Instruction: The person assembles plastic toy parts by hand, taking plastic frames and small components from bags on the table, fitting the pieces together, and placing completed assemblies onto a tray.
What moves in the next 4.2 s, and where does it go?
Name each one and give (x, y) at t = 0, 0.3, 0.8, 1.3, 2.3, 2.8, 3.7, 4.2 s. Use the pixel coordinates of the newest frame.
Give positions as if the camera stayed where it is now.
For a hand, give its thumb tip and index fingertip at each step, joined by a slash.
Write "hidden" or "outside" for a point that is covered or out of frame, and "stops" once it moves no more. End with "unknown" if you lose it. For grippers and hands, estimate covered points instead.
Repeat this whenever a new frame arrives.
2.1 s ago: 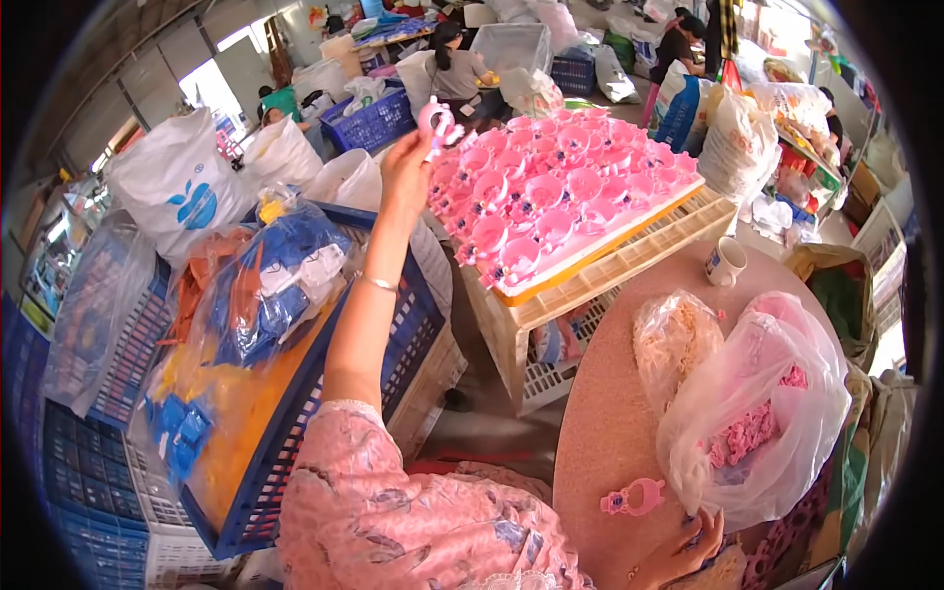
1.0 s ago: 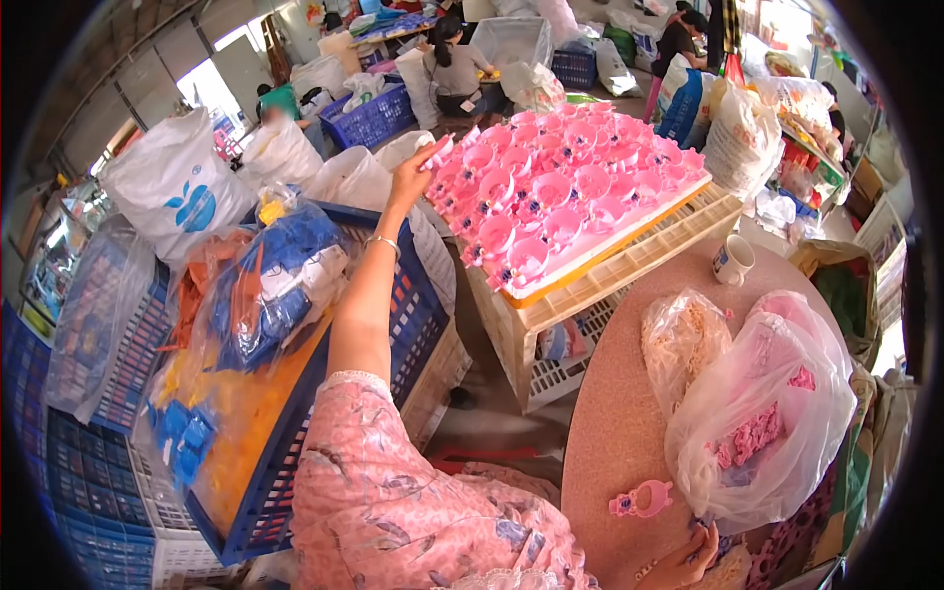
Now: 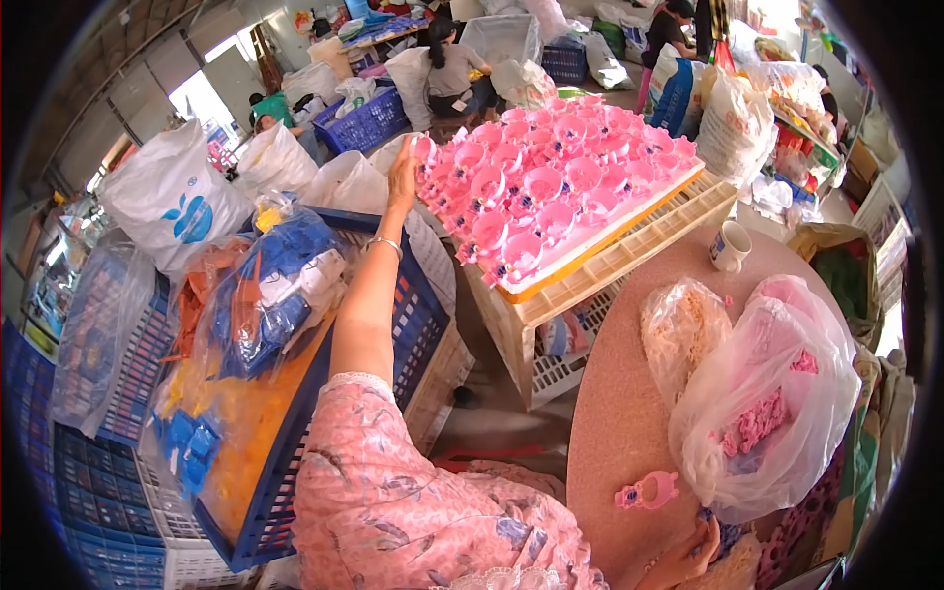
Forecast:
pink bear toy frame with blue button: (647, 491) (647, 491) (647, 491) (644, 480) (646, 479) (649, 438) (669, 465) (666, 470)
left hand: (413, 158)/(409, 137) (402, 146)/(388, 125) (614, 495)/(643, 461) (621, 493)/(643, 469) (619, 474)/(654, 467) (641, 444)/(648, 447) (655, 461)/(666, 469) (651, 478)/(660, 464)
right hand: (707, 523)/(710, 517) (705, 544)/(716, 537) (678, 566)/(686, 562) (669, 578)/(677, 571) (710, 520)/(719, 507) (724, 446)/(727, 439) (661, 502)/(670, 501) (661, 495)/(665, 493)

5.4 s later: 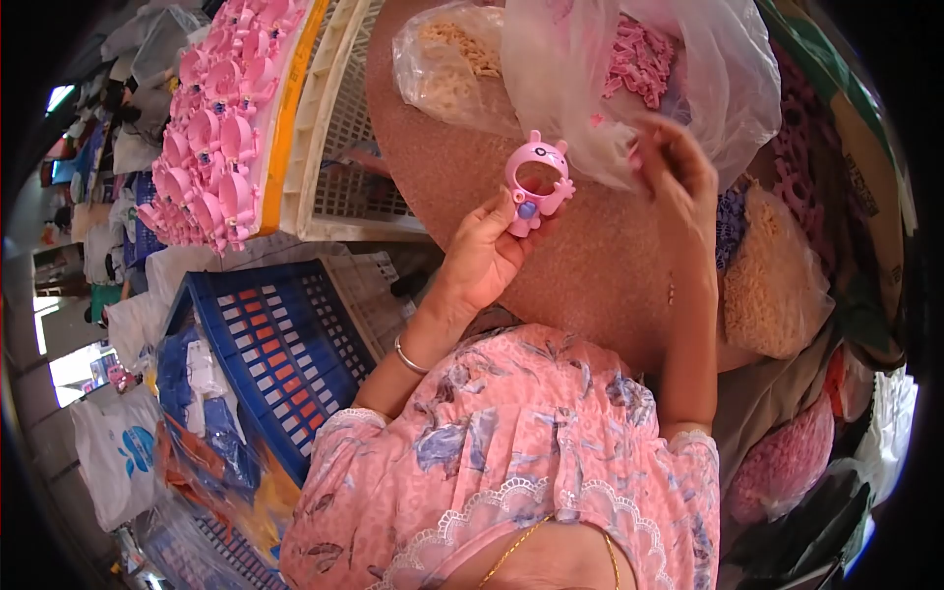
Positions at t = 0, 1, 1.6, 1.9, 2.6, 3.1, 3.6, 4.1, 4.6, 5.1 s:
pink bear toy frame with blue button: (535, 183) (570, 210) (559, 229) (533, 214) (460, 179) (226, 191) (171, 130) (186, 99) (526, 141) (571, 176)
small pink toy arm: (558, 196) hidden hidden hidden (486, 190) hidden hidden hidden hidden hidden
small pink toy arm: (637, 156) hidden (562, 227) (530, 215) (443, 185) hidden hidden hidden hidden hidden
left hand: (502, 186)/(534, 181) (542, 217)/(566, 216) (542, 230)/(569, 231) (548, 250)/(566, 257) (442, 215)/(464, 181) (245, 212)/(234, 193) (154, 141)/(176, 129) (154, 115)/(184, 97) (525, 178)/(507, 122) (549, 207)/(545, 159)
right hand: (637, 139)/(637, 121) (580, 237)/(588, 219) (571, 200)/(591, 164) (529, 228)/(509, 187) (618, 213)/(613, 196) (610, 226)/(606, 213) (623, 228)/(618, 216) (622, 227)/(619, 217) (559, 186)/(565, 157) (577, 215)/(585, 197)

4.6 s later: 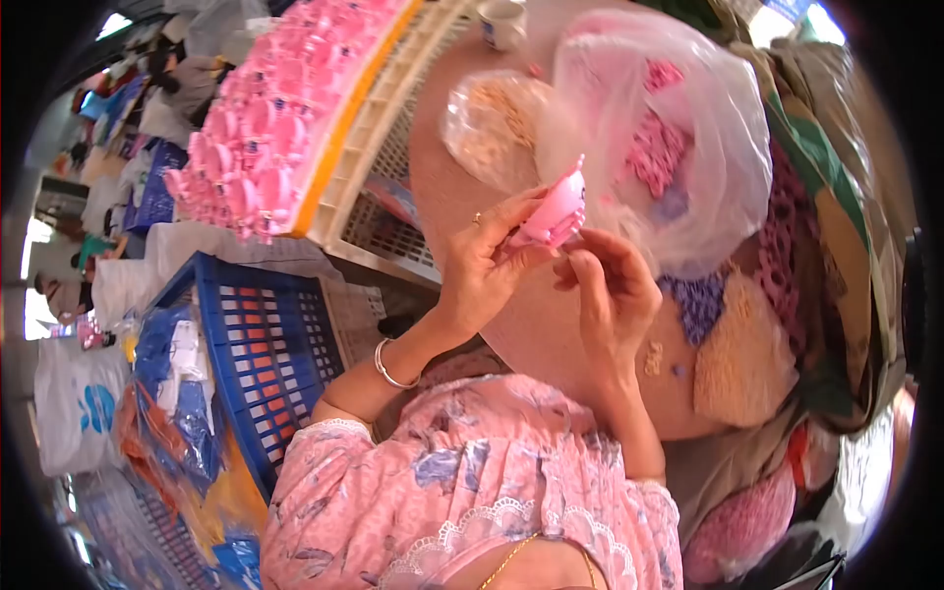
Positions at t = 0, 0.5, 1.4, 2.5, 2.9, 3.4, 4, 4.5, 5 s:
pink bear toy frame with blue button: (555, 211) (582, 246) (228, 56) hidden hidden hidden hidden hidden hidden
bunch of small blue buttons: hidden hidden hidden hidden (688, 288) (659, 293) (629, 295) stops
left hand: (549, 240)/(542, 192) (560, 268)/(564, 228) (233, 61)/(227, 70) (493, 216)/(514, 196) (574, 306)/(591, 286) (596, 310)/(620, 286) (588, 305)/(608, 277) (586, 297)/(603, 267) (576, 252)/(589, 222)
right hand: (573, 251)/(582, 229) (581, 278)/(590, 264) (652, 312)/(659, 292) (691, 358)/(698, 343) (677, 360)/(688, 345) (661, 321)/(664, 302) (754, 242)/(777, 225) (735, 236)/(757, 219) (728, 297)/(743, 256)

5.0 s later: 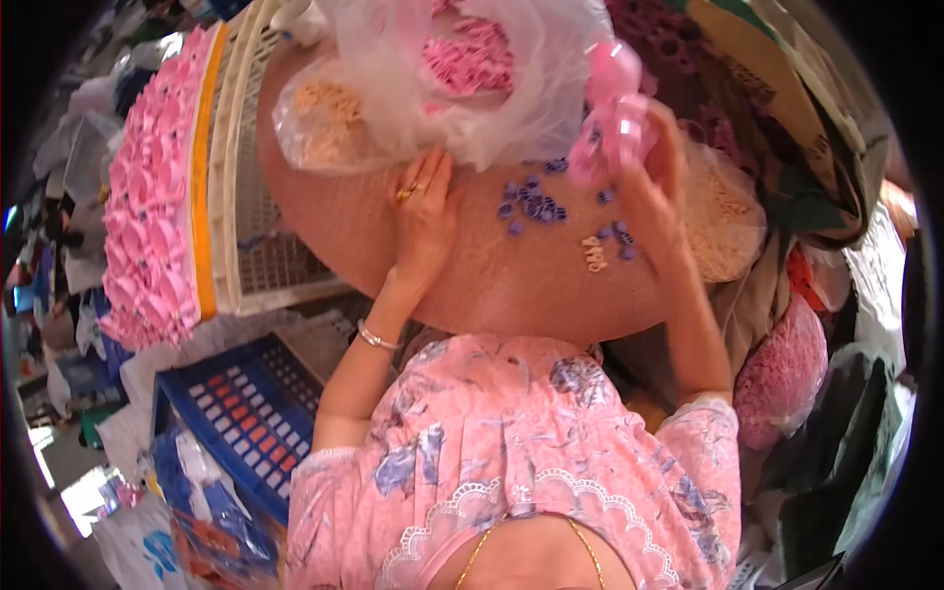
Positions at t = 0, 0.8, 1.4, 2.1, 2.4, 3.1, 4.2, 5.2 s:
pink bear-shaped plastic frame: (608, 145) (455, 217) (446, 186) stops
pink bear-shaped plastic frame: (615, 81) (516, 262) (472, 270) (411, 231) hidden hidden (394, 221) (394, 221)
pink bear-shaped plastic frame: hidden hidden hidden hidden hidden (508, 248) (475, 260) (471, 228)
left hand: (452, 191)/(448, 156) (454, 249)/(455, 219) (467, 292)/(450, 245) (425, 243)/(387, 208) (454, 241)/(416, 200) (441, 229)/(410, 180) (478, 318)/(476, 275) (498, 303)/(494, 262)
right hand: (610, 154)/(611, 102) (515, 297)/(509, 254) (505, 292)/(489, 279) (608, 72)/(622, 42) (588, 55)/(612, 43) (536, 275)/(534, 249) (588, 276)/(587, 261) (686, 121)/(691, 118)

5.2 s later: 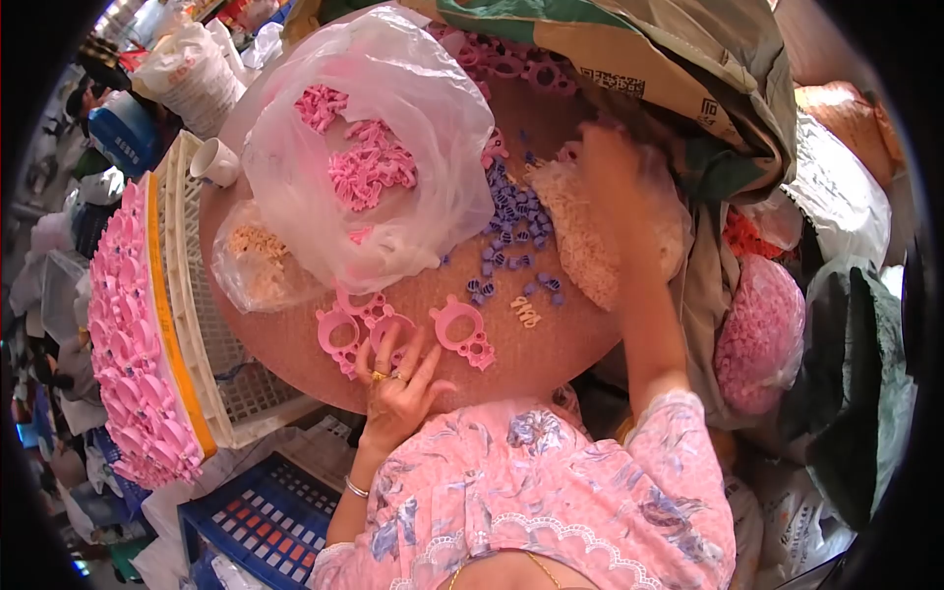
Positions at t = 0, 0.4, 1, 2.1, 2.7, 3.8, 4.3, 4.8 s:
pink bear-shaped plastic frame: (463, 332) (453, 329) (433, 315) (429, 305) stops
pink bear-shaped plastic frame: hidden hidden hidden hidden hidden (445, 188) (490, 346) (478, 343)
pink bear-shaped plastic frame: hidden hidden hidden hidden hidden hidden (506, 318) (528, 325)
translucent bag of pink parts: (369, 152) (369, 152) (369, 152) (369, 152) (369, 151) (329, 145) (344, 221) (344, 221)
left hand: (449, 385)/(433, 352) (465, 371)/(467, 336) (429, 347)/(443, 323) (446, 283)/(440, 248) (390, 226)/(396, 205) (261, 167)/(260, 144) (456, 411)/(450, 385) (447, 400)/(449, 380)
right hand: (576, 147)/(579, 142) (555, 144)/(562, 135) (572, 131)/(563, 114) (508, 325)/(496, 307) (511, 293)/(500, 279) (454, 213)/(459, 188) (502, 342)/(504, 319) (518, 365)/(522, 330)

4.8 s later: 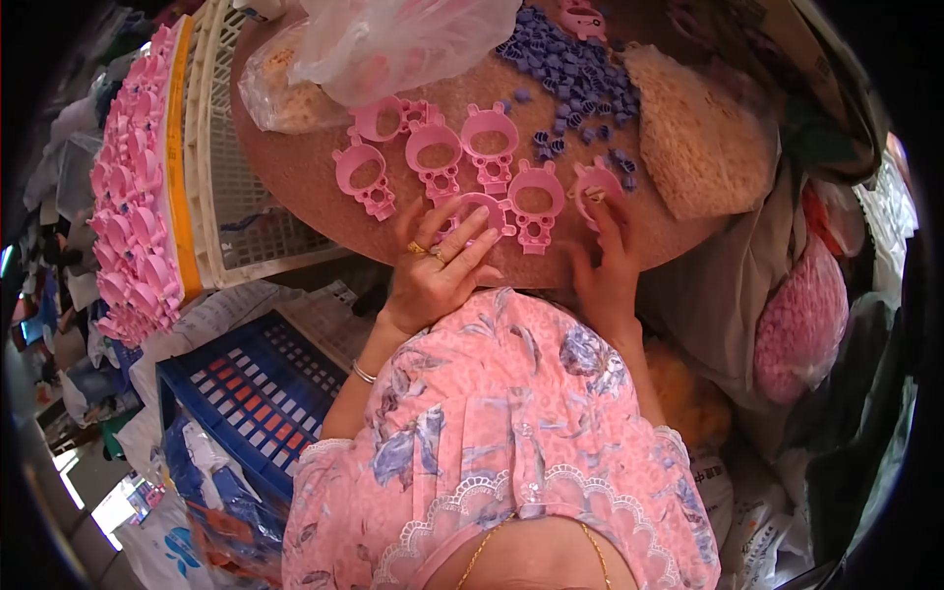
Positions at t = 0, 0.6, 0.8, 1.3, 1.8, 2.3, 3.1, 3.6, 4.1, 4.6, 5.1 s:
pink bear-shaped plastic frame: (475, 217) (468, 210) (471, 207) (463, 198) (463, 202) stops
pink bear-shaped plastic frame: (597, 196) (587, 192) (578, 196) stops
small blue plastic button: hidden hidden hidden hidden (594, 209) (572, 220) stops
small blue plastic button: hidden hidden hidden hidden hidden hidden hidden (545, 213) (531, 233) stops
left hand: (482, 260)/(493, 233) (492, 250)/(470, 212) (503, 266)/(473, 212) (492, 259)/(452, 211) (496, 272)/(454, 223) (491, 270)/(453, 219) (491, 266)/(458, 222) stops
right hand: (572, 241)/(589, 200) (584, 239)/(591, 227) (615, 185)/(613, 165) (582, 143)/(563, 126) (614, 217)/(594, 194) (599, 223)/(572, 204) (606, 144)/(592, 128) (553, 222)/(538, 202) (541, 249)/(537, 223) (531, 247)/(546, 217) (516, 253)/(547, 234)

